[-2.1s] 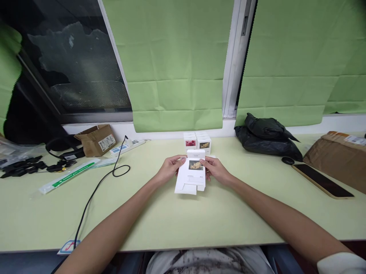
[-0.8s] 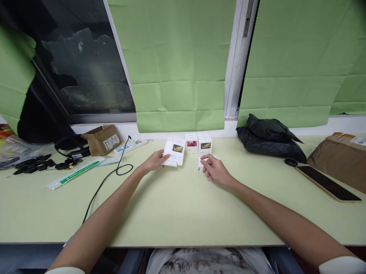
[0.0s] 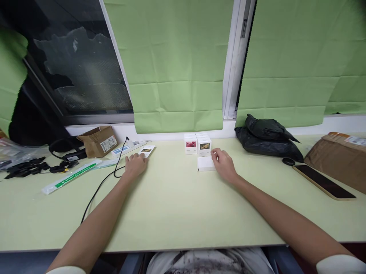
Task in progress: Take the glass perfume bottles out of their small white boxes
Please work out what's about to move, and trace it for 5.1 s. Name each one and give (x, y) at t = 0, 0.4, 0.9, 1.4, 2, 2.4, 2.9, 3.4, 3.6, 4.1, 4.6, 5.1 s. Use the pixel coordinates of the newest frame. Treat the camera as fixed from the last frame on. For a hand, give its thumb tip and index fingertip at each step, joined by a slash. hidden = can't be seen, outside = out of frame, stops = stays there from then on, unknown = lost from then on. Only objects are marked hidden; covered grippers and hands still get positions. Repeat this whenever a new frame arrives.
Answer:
plain white cardboard insert: (206, 163) (207, 162) (205, 170) (202, 175) (186, 166) (186, 162) (191, 166) (189, 170) (189, 170) (196, 166) (191, 167) (168, 169)
round glass perfume bottle: hidden hidden (202, 162) (204, 163) (210, 160) (213, 158) stops
left hand: (147, 158)/(144, 155) (182, 165)/(182, 156) (199, 178)/(200, 166) (197, 180)/(197, 178) (185, 161)/(180, 161) (181, 154)/(182, 155) (187, 160)/(190, 161) (191, 163)/(191, 172) (190, 163)/(192, 174) (190, 161)/(196, 168) (190, 165)/(191, 162) (166, 165)/(163, 164)
right hand: (213, 154)/(211, 155) (217, 156)/(216, 158) (210, 154)/(208, 156) (204, 169)/(204, 155) (211, 157)/(210, 159) (199, 169)/(202, 170) (200, 166)/(202, 162) (199, 167)/(203, 160) (199, 169)/(201, 160) (202, 160)/(207, 160) (200, 164)/(201, 155) (200, 166)/(200, 161)

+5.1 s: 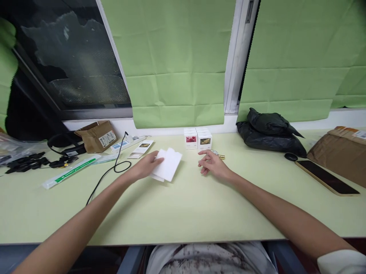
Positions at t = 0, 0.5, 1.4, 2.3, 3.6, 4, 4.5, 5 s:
plain white cardboard insert: (167, 164) (150, 171) (116, 183) stops
round glass perfume bottle: (215, 153) (215, 153) (212, 156) (198, 164) (198, 165) (197, 165) (194, 162) (195, 162)
small gold perfume cap: (222, 157) (222, 157) hidden (199, 156) (198, 155) (205, 151) (205, 163) (205, 163)
right hand: (199, 161)/(199, 156) (201, 160)/(200, 162) (210, 160)/(217, 155) (205, 169)/(195, 153) (200, 156)/(198, 156) (207, 153)/(204, 149) (207, 165)/(204, 162) (201, 166)/(199, 154)

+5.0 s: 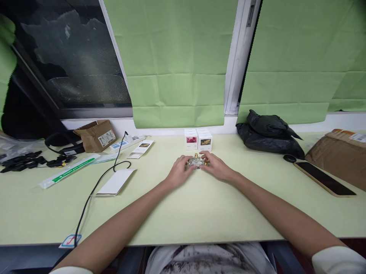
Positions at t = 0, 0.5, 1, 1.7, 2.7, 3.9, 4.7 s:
round glass perfume bottle: (196, 162) (196, 162) (213, 155) (243, 148) stops
small gold perfume cap: (206, 163) (204, 160) hidden hidden hidden (239, 152) (239, 152)
right hand: (202, 167)/(200, 154) (201, 165)/(198, 158) (218, 157)/(216, 153) (245, 151)/(246, 146) (245, 152)/(253, 147) (241, 151)/(240, 152) (247, 146)/(243, 143)

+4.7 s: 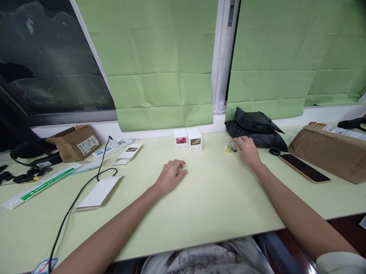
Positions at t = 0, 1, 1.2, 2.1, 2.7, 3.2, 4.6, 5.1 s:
white perfume box with yellow picture: (196, 142) (196, 142) (196, 142) (196, 142) (194, 144) (183, 162) stops
left hand: (185, 170)/(186, 167) (185, 171)/(186, 167) (185, 172)/(186, 167) (185, 172)/(186, 167) (184, 171)/(185, 166) (183, 164)/(180, 157) (186, 172)/(180, 153) (184, 174)/(181, 153)
right hand: (235, 144)/(232, 140) (235, 153)/(232, 153) (234, 153)/(232, 153) (207, 152)/(205, 144) (197, 149)/(201, 143) (188, 163)/(186, 157) (188, 164)/(185, 158) (187, 165)/(183, 158)

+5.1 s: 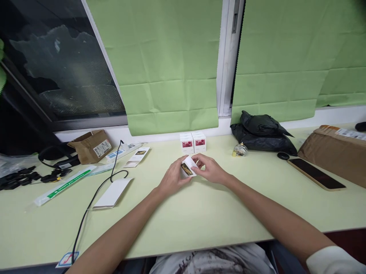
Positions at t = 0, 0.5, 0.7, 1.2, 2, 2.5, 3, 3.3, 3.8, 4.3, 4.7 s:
left hand: (190, 177)/(188, 157) (192, 174)/(186, 157) (191, 174)/(186, 158) (190, 174)/(186, 158) (187, 171)/(183, 161) (186, 171)/(183, 162) (184, 169)/(178, 161) (187, 168)/(179, 162) (191, 172)/(181, 156) (191, 171)/(179, 155) (192, 173)/(182, 157)
right hand: (193, 169)/(189, 161) (193, 168)/(192, 162) (193, 167)/(192, 162) (193, 169)/(192, 162) (192, 171)/(190, 164) (191, 171)/(188, 164) (191, 171)/(187, 168) (193, 170)/(183, 165) (193, 165)/(190, 160) (197, 161)/(191, 164) (195, 160)/(192, 162)

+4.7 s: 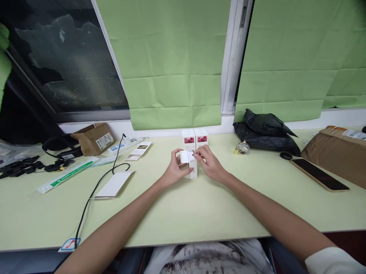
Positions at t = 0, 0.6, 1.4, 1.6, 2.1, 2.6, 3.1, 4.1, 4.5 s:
white perfume box with yellow picture: (189, 164) (190, 164) (192, 164) (192, 163) (191, 163) (188, 162) (187, 163) (177, 153) (178, 152)
left hand: (193, 167)/(183, 152) (196, 171)/(191, 158) (195, 175)/(194, 159) (195, 175)/(195, 159) (193, 174)/(192, 157) (189, 171)/(189, 156) (188, 173)/(187, 157) (179, 153)/(180, 148) (176, 151)/(182, 152)
right hand: (197, 155)/(194, 157) (197, 155)/(193, 153) (195, 167)/(192, 164) (196, 168)/(192, 164) (202, 164)/(196, 159) (205, 161)/(199, 154) (204, 163)/(201, 157) (209, 156)/(214, 152) (213, 153)/(217, 148)

